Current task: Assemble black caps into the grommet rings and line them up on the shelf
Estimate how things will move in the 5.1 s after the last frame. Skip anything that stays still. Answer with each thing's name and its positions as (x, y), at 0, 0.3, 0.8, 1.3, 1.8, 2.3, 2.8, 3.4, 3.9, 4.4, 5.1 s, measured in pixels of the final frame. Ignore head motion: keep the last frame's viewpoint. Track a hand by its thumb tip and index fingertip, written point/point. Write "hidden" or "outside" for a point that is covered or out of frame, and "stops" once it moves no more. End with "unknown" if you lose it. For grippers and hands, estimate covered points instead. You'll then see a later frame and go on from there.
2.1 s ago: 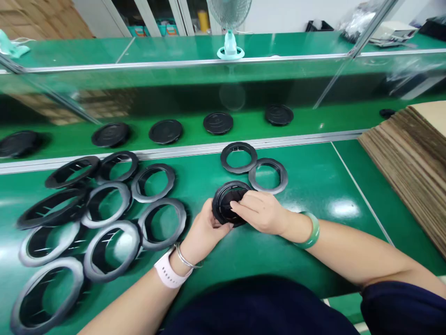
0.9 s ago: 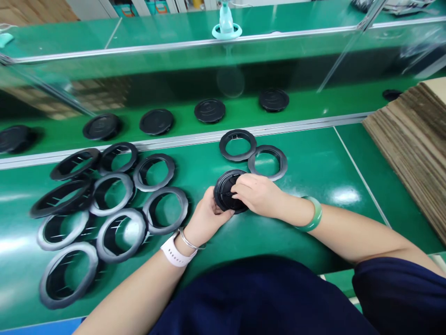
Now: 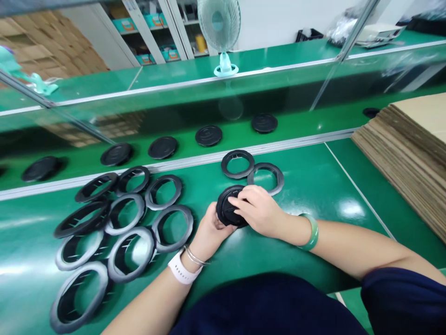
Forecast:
black grommet ring with cap: (233, 207) (237, 211) (237, 218) (239, 220) (296, 115) (289, 130) stops
black grommet ring: (238, 164) (238, 164) (238, 164) (238, 164) (238, 164) (233, 169) (237, 233) (261, 239) stops
black grommet ring: (97, 187) (97, 187) (97, 187) (97, 187) (97, 187) (97, 187) (97, 187) (97, 187) (97, 187) (118, 180) (227, 174)
black grommet ring: (133, 181) (133, 181) (133, 181) (133, 181) (133, 181) (133, 181) (133, 181) (133, 181) (133, 181) (150, 174) (259, 180)
black grommet ring: (164, 192) (164, 192) (164, 192) (164, 192) (164, 192) (164, 192) (164, 192) (167, 189) (215, 203) (221, 213) (221, 213)
black grommet ring: (125, 213) (125, 213) (125, 213) (125, 213) (125, 213) (125, 213) (125, 213) (118, 223) (154, 229) (165, 240) (165, 240)
black grommet ring: (173, 228) (173, 228) (173, 228) (173, 228) (173, 228) (173, 228) (173, 228) (173, 228) (224, 262) (233, 265) (233, 265)
black grommet ring: (131, 254) (131, 254) (131, 254) (131, 254) (131, 254) (131, 254) (131, 254) (131, 254) (152, 304) (146, 314) (146, 314)
left hand: (239, 225)/(228, 208) (242, 234)/(229, 204) (234, 219)/(230, 205) (234, 219)/(230, 207) (228, 216)/(226, 204) (233, 219)/(227, 197) (248, 230)/(244, 225) (181, 202)/(169, 184) (213, 226)/(210, 197) (159, 180)/(154, 175) (255, 204)/(250, 180)
right hand: (237, 208)/(230, 199) (242, 197)/(241, 195) (235, 218)/(236, 202) (237, 220)/(237, 205) (288, 124)/(291, 118) (251, 171)/(244, 167) (296, 170)/(285, 165) (283, 183)/(276, 176) (287, 172)/(278, 170) (280, 173)/(273, 169) (282, 172)/(274, 166)

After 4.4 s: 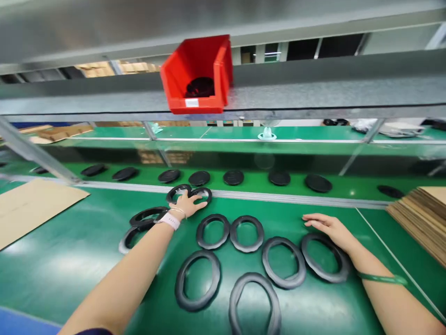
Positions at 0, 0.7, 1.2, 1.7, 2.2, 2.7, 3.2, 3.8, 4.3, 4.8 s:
black grommet ring: (178, 195) (262, 212) stops
black grommet ring: (200, 196) (292, 226) stops
black grommet ring: (148, 218) (148, 218) (150, 217) (202, 204) (238, 216) stops
black grommet ring: (136, 239) (136, 239) (147, 237) (158, 235) (165, 232) (165, 232) (208, 218) stops
black grommet ring: (198, 280) (198, 280) (198, 280) (198, 280) (198, 280) (198, 280) (198, 280) (234, 318) (228, 323) (228, 293)
black grommet ring: (127, 276) (127, 276) (127, 276) (127, 276) (127, 276) (151, 266) (177, 255) (182, 254) stops
left hand: (208, 202)/(203, 198) (287, 244)/(283, 221) (156, 228)/(150, 218) (202, 216)/(203, 212) (220, 237)/(226, 222) unknown

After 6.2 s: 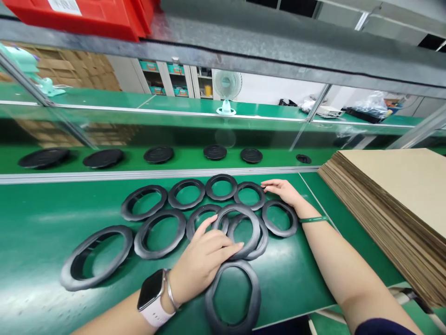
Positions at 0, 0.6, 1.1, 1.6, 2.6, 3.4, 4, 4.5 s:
black grommet ring: (237, 231) (236, 234) (236, 233) (236, 233) (231, 234) (234, 234) (230, 225) (228, 226)
round black cap: (303, 158) (303, 158) (303, 158) (303, 158) (294, 159) (287, 162) (231, 225) (235, 223)
left hand: (221, 251)/(243, 248) (229, 252)/(243, 252) (235, 265)/(232, 229) (235, 261)/(228, 242) (227, 241)/(228, 237) (234, 253)/(228, 241) (233, 247)/(224, 228) (235, 247)/(225, 230)
right hand: (266, 189)/(262, 185) (266, 190)/(262, 185) (266, 190)/(262, 185) (266, 190)/(262, 185) (297, 163)/(295, 158) (288, 159)/(286, 160) (234, 228)/(230, 225) (237, 228)/(233, 227)

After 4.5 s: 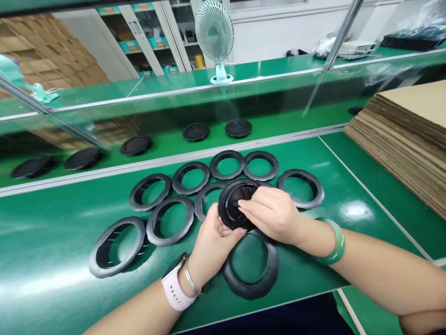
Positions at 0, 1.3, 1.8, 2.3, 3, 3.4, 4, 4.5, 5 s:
black grommet ring: (239, 205) (238, 207) (237, 207) (236, 209) (234, 206) (239, 216) (239, 217) (237, 219) (288, 148)
round black cap: (240, 205) (241, 206) (242, 206) (242, 207) (237, 207) (240, 216) (240, 220) (238, 220) (289, 149)
left hand: (247, 227)/(234, 210) (247, 229)/(232, 209) (247, 230)/(231, 211) (247, 230)/(230, 210) (245, 226)/(226, 201) (243, 228)/(228, 202) (239, 220)/(231, 205) (237, 219)/(229, 206) (245, 228)/(241, 200)
right hand: (246, 208)/(242, 207) (243, 209)/(240, 210) (244, 210)/(241, 211) (245, 213)/(241, 213) (249, 208)/(241, 191) (246, 198)/(246, 195) (243, 204)/(252, 200) (243, 221)/(243, 205) (284, 155)/(293, 146)

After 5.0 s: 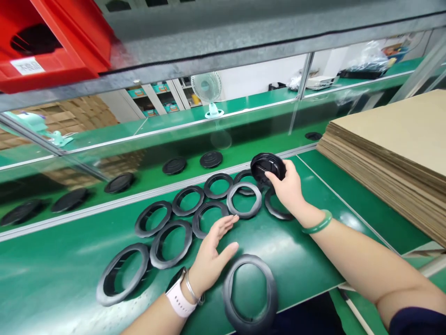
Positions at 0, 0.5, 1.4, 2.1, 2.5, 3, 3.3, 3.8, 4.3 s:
black grommet ring: (244, 200) (236, 231) (238, 229) (230, 215) stops
black grommet ring: (268, 169) (258, 180) (251, 149) stops
round black cap: (268, 170) (258, 180) (251, 149) stops
round black cap: (314, 136) (314, 136) (309, 137) (301, 140) (292, 142) (282, 143) (233, 206) (232, 214) (232, 215)
left hand: (236, 242)/(232, 218) (245, 252)/(251, 236) (243, 247)/(248, 234) (224, 225)/(231, 229) (228, 226)/(229, 221) (231, 228)/(230, 224) (234, 233)/(227, 222) (237, 234)/(226, 221) (238, 234)/(226, 221)
right hand: (263, 176)/(271, 168) (264, 174)/(263, 174) (297, 142)/(295, 136) (301, 139)/(300, 139) (291, 137)/(292, 142) (282, 140)/(281, 141) (241, 201)/(237, 201) (236, 218)/(233, 217) (237, 218)/(234, 219)

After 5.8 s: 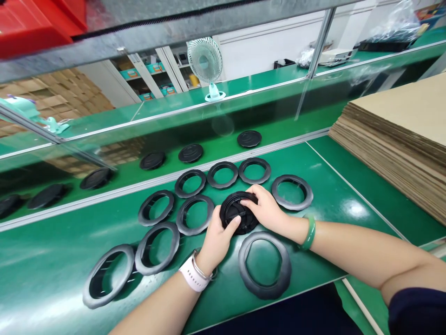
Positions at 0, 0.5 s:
right hand: (243, 200)/(247, 199) (240, 214)/(239, 197)

